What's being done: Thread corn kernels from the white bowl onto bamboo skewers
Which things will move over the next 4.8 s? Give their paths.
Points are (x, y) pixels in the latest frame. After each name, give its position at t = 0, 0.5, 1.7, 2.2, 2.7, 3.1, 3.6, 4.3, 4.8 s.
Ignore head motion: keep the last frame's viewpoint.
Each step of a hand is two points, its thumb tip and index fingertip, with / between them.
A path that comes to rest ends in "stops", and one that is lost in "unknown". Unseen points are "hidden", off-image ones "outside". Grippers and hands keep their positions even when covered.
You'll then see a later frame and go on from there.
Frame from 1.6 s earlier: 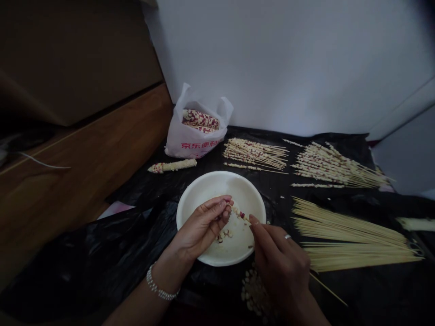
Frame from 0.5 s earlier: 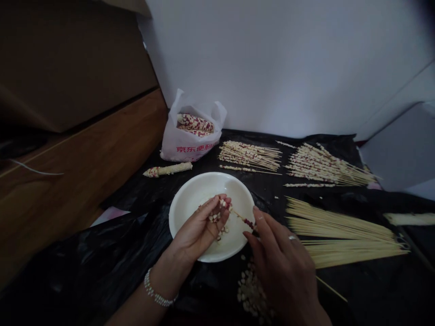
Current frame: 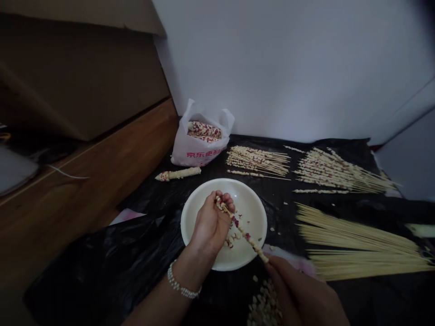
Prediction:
bamboo skewer with corn kernels: (254, 246) (256, 247) (424, 117) (352, 281) (340, 252) (334, 235) (337, 225) (329, 223) (334, 222)
black plastic sheet: (224, 281) (224, 281) (224, 281) (233, 284) (234, 281) (235, 279) (235, 275) stops
handful of corn kernels: (222, 205) (226, 207) (237, 219) (218, 224) (196, 224) (209, 209) hidden hidden hidden
left hand: (218, 193)/(220, 193) (224, 194)/(224, 196) (242, 205)/(245, 201) (221, 210)/(226, 206) (200, 212)/(204, 208) (211, 196)/(215, 193) (188, 191)/(190, 196) (184, 211)/(182, 208) (184, 210)/(183, 209)
right hand: (273, 274)/(262, 261) (272, 270)/(261, 256) (409, 153)/(381, 147) (354, 300)/(355, 287) unknown

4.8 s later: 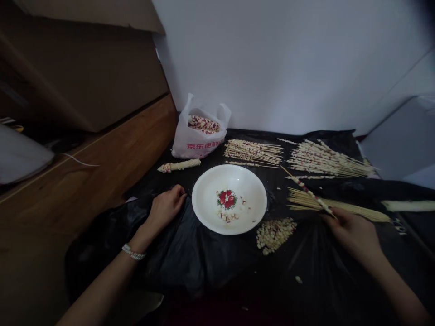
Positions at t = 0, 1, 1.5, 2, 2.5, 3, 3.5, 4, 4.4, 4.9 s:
bamboo skewer with corn kernels: (318, 200) (278, 173) (261, 162) (254, 167) (253, 173) stops
white bowl with red flower: (229, 199) (229, 199) (230, 177) (226, 184) (224, 188) stops
black plastic sheet: (231, 244) (227, 231) (225, 224) stops
left hand: (185, 195)/(184, 195) (181, 161)/(182, 164) (191, 158)/(190, 160) (189, 152)/(189, 154) (232, 182)/(232, 184) (226, 190)/(226, 194) (232, 197)/(235, 201) (227, 189)/(230, 192) (238, 220)/(233, 211) (238, 218)/(227, 217)

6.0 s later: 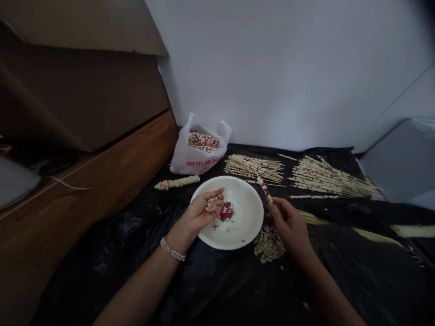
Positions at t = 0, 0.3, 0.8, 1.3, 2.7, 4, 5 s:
bamboo skewer with corn kernels: (266, 193) (261, 200) (257, 206) (255, 210) (250, 208) (250, 210) (249, 213)
right hand: (270, 205)/(267, 202) (266, 211)/(263, 200) (261, 217)/(258, 202) (259, 219)/(257, 203) (266, 223)/(253, 205) (265, 224)/(255, 207) (262, 228)/(253, 209)

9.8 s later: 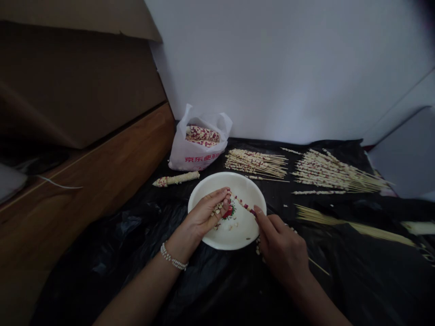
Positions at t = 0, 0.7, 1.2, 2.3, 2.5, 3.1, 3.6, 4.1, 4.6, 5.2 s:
left hand: (228, 194)/(227, 188) (228, 202)/(229, 184) (224, 194)/(226, 182) (225, 192)/(225, 182) (223, 193)/(224, 182) (223, 194)/(224, 185) (221, 193)/(221, 184) stops

